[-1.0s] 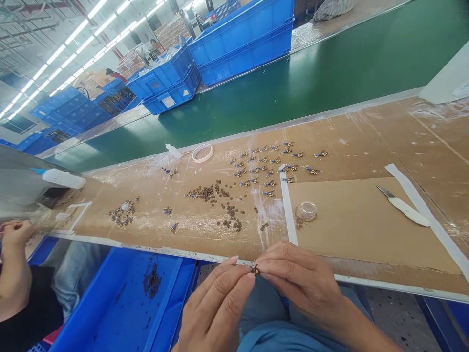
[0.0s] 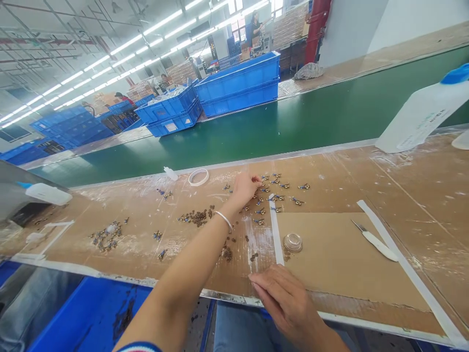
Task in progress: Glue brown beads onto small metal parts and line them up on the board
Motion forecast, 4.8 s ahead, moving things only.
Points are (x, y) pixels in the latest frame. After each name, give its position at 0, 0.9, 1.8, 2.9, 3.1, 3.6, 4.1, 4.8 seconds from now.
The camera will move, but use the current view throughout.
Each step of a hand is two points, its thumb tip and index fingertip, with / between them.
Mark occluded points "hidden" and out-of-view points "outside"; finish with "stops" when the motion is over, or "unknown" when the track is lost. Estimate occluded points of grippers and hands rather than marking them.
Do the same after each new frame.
small metal part with blue stem: (162, 254) (162, 254) (162, 254) (162, 254) (162, 254) (165, 252) (224, 245) (260, 250)
left hand: (260, 185)/(262, 185) (214, 242)/(219, 244) (222, 274)/(226, 275) (218, 283)/(222, 274) (173, 267)/(175, 261) (169, 248)/(168, 249) (228, 244)/(228, 245) (254, 249)/(258, 251)
right hand: (260, 282)/(248, 280) (261, 285)/(250, 281) (260, 282)/(250, 278) (260, 284)/(251, 280) (260, 286)/(251, 282) (264, 280)/(253, 276) (297, 280)/(287, 273) (313, 282)/(303, 276)

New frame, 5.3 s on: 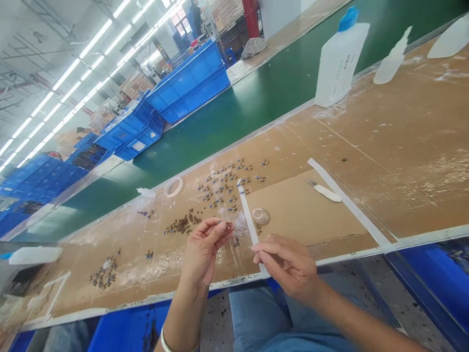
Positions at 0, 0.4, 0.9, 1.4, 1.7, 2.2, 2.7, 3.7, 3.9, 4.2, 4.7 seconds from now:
small metal part with blue stem: (229, 226) (245, 217) (258, 210) (261, 208) (250, 213) (209, 260) (210, 259) (214, 256) (213, 260) (208, 231) (195, 180)
left hand: (228, 223)/(223, 223) (242, 218)/(235, 216) (249, 215)/(247, 213) (251, 214)/(253, 214) (241, 221)/(239, 219) (207, 266)/(203, 264) (210, 265)/(210, 264) (214, 264)/(215, 263) (212, 264)/(210, 263) (207, 229)/(207, 231) (191, 167)/(190, 169)
right hand: (264, 253)/(251, 251) (264, 253)/(253, 251) (262, 253)/(253, 254) (263, 252)/(253, 255) (264, 252)/(254, 253) (247, 265)/(236, 265) (239, 264)/(230, 264) (239, 261)/(231, 262) (239, 261)/(230, 262) (235, 264)/(226, 266) (237, 265)/(225, 267)

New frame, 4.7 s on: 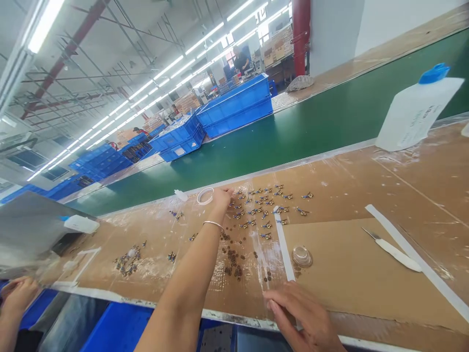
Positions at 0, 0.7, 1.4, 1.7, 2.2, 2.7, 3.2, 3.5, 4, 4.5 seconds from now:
small metal part with blue stem: (233, 193) (230, 207) (230, 207) (230, 207) (230, 207) (230, 207) hidden hidden hidden hidden
small metal part with blue stem: (172, 257) (172, 257) (172, 257) (172, 257) (172, 257) (173, 258) (237, 257) (271, 250) (303, 247) (309, 245)
left hand: (231, 179)/(228, 180) (211, 255)/(215, 253) (234, 302)/(242, 290) (221, 301)/(227, 289) (170, 257)/(172, 254) (172, 252)/(171, 254) (234, 260)/(233, 255) (268, 257)/(263, 250) (290, 250)/(294, 251) (296, 244)/(299, 247)
right hand: (279, 301)/(266, 299) (274, 311)/(262, 305) (272, 307)/(260, 304) (274, 308)/(263, 303) (270, 315)/(261, 306) (270, 313)/(261, 305) (276, 302)/(265, 302) (278, 300)/(270, 305) (281, 298)/(278, 315) (287, 294)/(287, 312)

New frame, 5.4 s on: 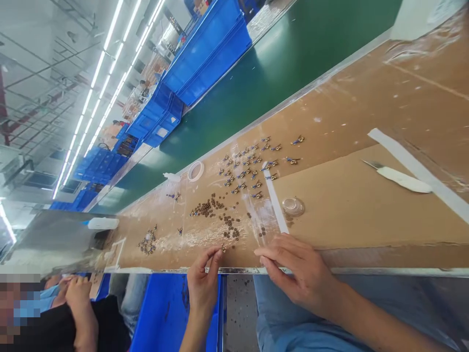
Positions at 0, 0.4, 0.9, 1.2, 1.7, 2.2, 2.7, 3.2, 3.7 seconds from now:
small metal part with blue stem: (224, 247) (228, 247) (229, 247) (233, 244) (225, 252) (219, 271) (212, 228) (240, 181) (239, 186)
left hand: (221, 251)/(220, 249) (226, 251)/(232, 249) (228, 250)/(233, 248) (229, 249)/(235, 248) (225, 255)/(229, 250) (230, 268)/(230, 264) (225, 222)/(226, 221) (247, 176)/(248, 177) (217, 240)/(221, 239)
right hand: (265, 258)/(256, 259) (262, 257)/(253, 257) (263, 256)/(253, 256) (264, 257)/(254, 256) (259, 258)/(248, 257) (241, 265)/(233, 266) (260, 255)/(245, 247) unknown

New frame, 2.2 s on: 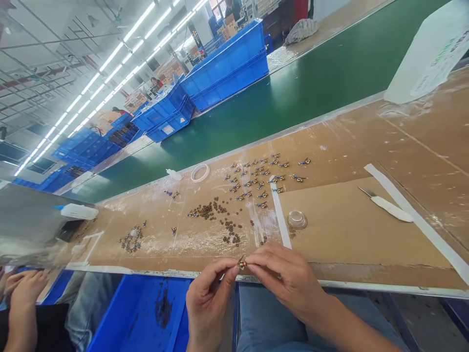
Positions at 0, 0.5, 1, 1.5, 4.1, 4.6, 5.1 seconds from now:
small metal part with blue stem: (242, 263) (234, 223) (253, 187) (254, 191) hidden hidden hidden
small metal part with blue stem: (174, 231) (174, 231) (174, 231) (174, 231) (217, 233) (270, 217) (287, 211)
left hand: (237, 268)/(238, 264) (235, 223)/(235, 223) (255, 185)/(256, 185) (219, 242)/(223, 242) (216, 233)/(218, 231) (269, 218)/(266, 218) (284, 214)/(285, 215)
right hand: (252, 264)/(244, 265) (280, 253)/(266, 244) unknown

